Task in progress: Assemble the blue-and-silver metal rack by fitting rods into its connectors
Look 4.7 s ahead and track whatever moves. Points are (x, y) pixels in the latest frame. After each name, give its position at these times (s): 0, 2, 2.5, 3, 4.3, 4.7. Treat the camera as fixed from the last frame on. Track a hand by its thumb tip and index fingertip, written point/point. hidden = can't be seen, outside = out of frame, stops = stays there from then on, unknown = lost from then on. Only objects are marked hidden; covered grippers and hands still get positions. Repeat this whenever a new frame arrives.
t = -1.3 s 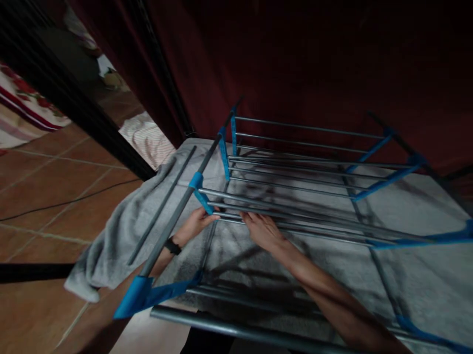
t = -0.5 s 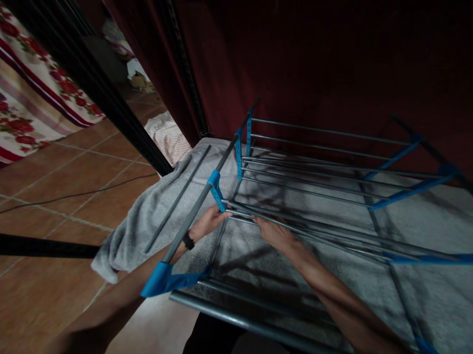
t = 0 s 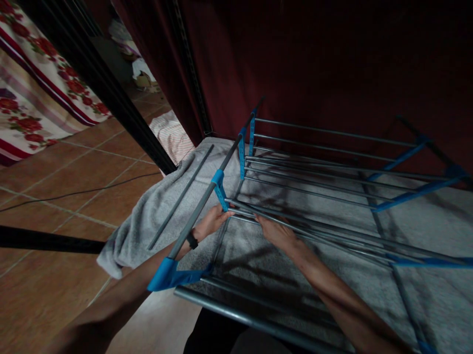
silver metal rod: (305, 232) (298, 230) (313, 247) (338, 229) (312, 204) (331, 213)
left hand: (234, 213)/(232, 213) (203, 181)/(205, 167) (255, 211)/(264, 197) (287, 229)/(298, 216) (283, 203)/(294, 197) (287, 209)/(301, 205)
right hand: (258, 220)/(252, 216) (325, 255)/(315, 247) (347, 260)/(332, 251) (375, 241)/(355, 229) (401, 341)/(374, 312) unknown

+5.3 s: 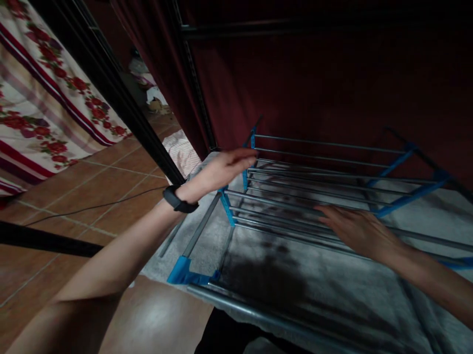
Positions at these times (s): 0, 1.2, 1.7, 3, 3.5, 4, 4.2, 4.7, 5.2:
blue-and-silver metal rack: (314, 216) (315, 217) (317, 218) (288, 217) (294, 214) (307, 208) stops
silver metal rod: (329, 216) (334, 221) (339, 222) (320, 211) stops
left hand: (258, 167)/(261, 164) (236, 178)/(238, 193) (239, 179)/(238, 194) unknown
right hand: (323, 220)/(313, 213) (323, 221)/(313, 214) (323, 221)/(311, 213) outside unknown

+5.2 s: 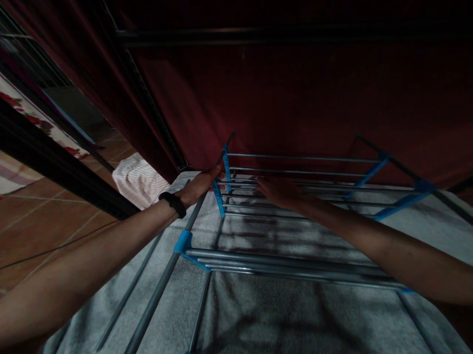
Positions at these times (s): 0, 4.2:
right hand: (256, 189)/(259, 187) (256, 201)/(254, 198)

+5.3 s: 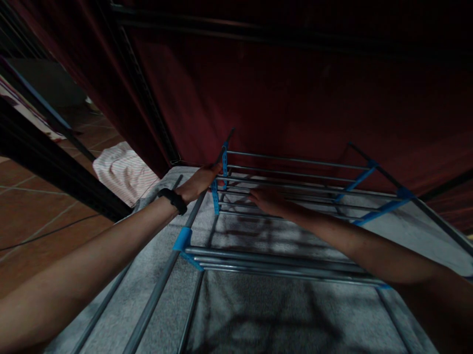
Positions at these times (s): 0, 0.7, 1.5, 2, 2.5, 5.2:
blue-and-silver metal rack: (285, 246) (285, 246) hidden hidden (301, 281) hidden
right hand: (248, 198)/(251, 199) (249, 199)/(252, 200) (259, 208)/(250, 196) (367, 308)/(334, 271) outside outside

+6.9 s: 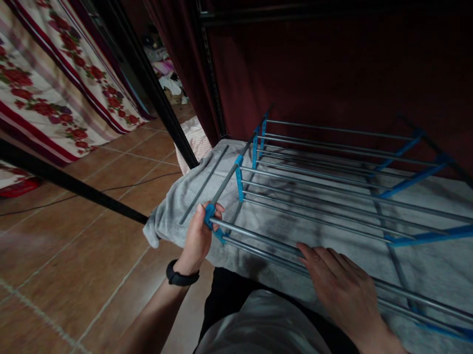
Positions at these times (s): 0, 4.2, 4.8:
silver metal rod: (333, 265) (341, 271) (341, 270)
left hand: (199, 204)/(222, 213) (272, 242)/(281, 234) (211, 233)/(215, 225)

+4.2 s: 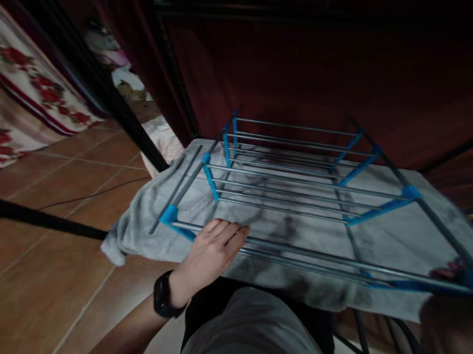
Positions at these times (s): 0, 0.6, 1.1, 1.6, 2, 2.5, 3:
silver metal rod: (177, 187) (177, 187) (178, 183) (175, 184) (89, 141) (206, 295) (263, 306)
left hand: (243, 239)/(251, 230) (176, 239)/(179, 231) (160, 222)/(156, 216) (161, 222)/(154, 224) (159, 243)/(152, 259) (156, 304)/(151, 320) (172, 275)/(166, 282)

